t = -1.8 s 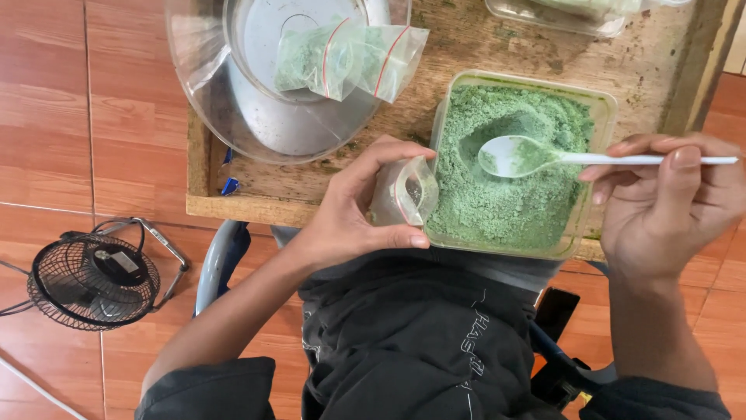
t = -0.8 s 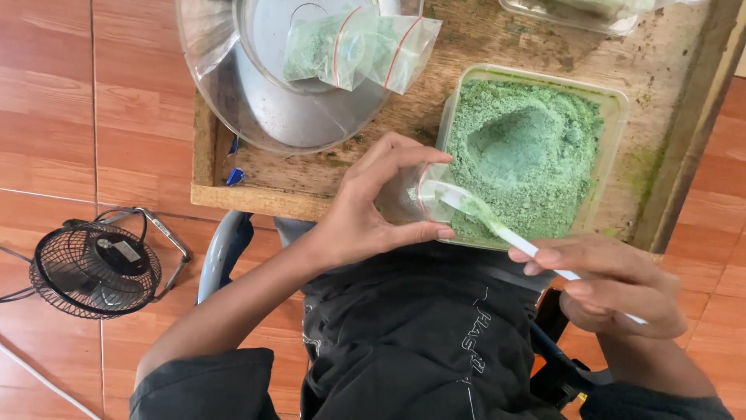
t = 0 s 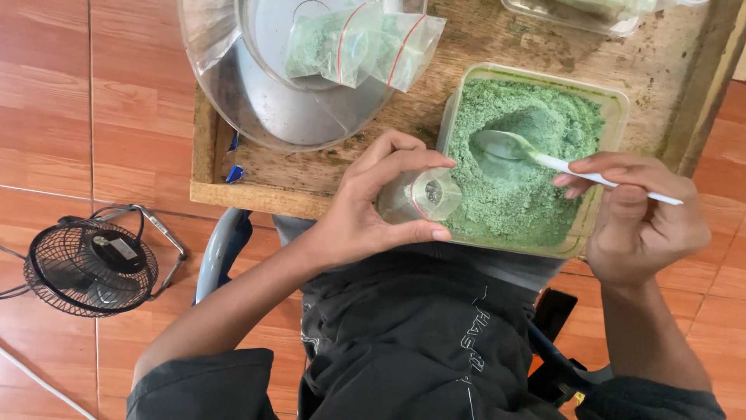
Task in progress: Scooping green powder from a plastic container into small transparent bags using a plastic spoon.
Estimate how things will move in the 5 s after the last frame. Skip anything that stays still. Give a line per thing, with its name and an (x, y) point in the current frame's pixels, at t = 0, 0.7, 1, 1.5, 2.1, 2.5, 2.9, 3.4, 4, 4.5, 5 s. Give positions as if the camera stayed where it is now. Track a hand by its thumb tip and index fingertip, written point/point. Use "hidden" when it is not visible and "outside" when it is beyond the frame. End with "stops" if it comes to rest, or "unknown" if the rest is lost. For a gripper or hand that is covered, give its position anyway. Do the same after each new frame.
white plastic spoon: (562, 166) (569, 168) (601, 155) (542, 223) (573, 170) (556, 175) (563, 177) (598, 158) (527, 241) (604, 163) (559, 171)
right hand: (628, 189)/(613, 171) (634, 177)/(611, 172) (702, 155)/(673, 155) (630, 263)/(602, 248) (638, 193)/(624, 179) (617, 201)/(597, 184) (627, 186)/(602, 180) (697, 161)/(676, 161) (582, 283)/(581, 276) (716, 185)/(689, 174) (622, 201)/(596, 183)

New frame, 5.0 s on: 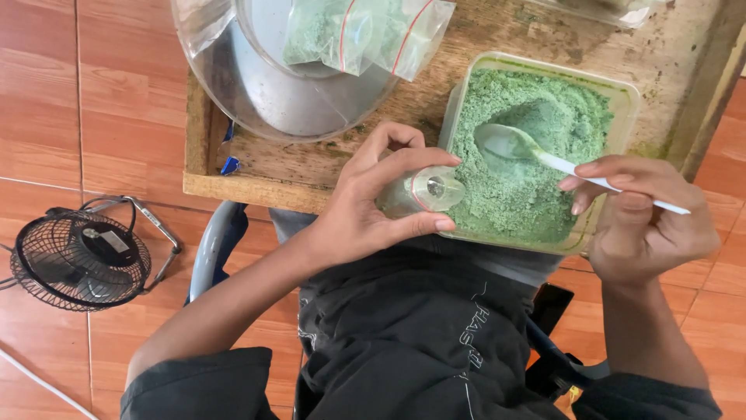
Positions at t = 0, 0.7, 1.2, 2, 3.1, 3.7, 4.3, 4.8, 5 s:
white plastic spoon: (567, 167) (581, 164) (609, 161) (603, 202) (565, 176) (597, 155) (536, 230) (612, 182) (582, 176)
right hand: (632, 199)/(604, 180) (665, 170)/(637, 170) (719, 163)/(693, 159) (728, 258)/(692, 230) (626, 200)/(592, 186) (701, 154)/(673, 151) (644, 270)/(578, 250) (725, 227)/(702, 205) (658, 209)/(643, 194)

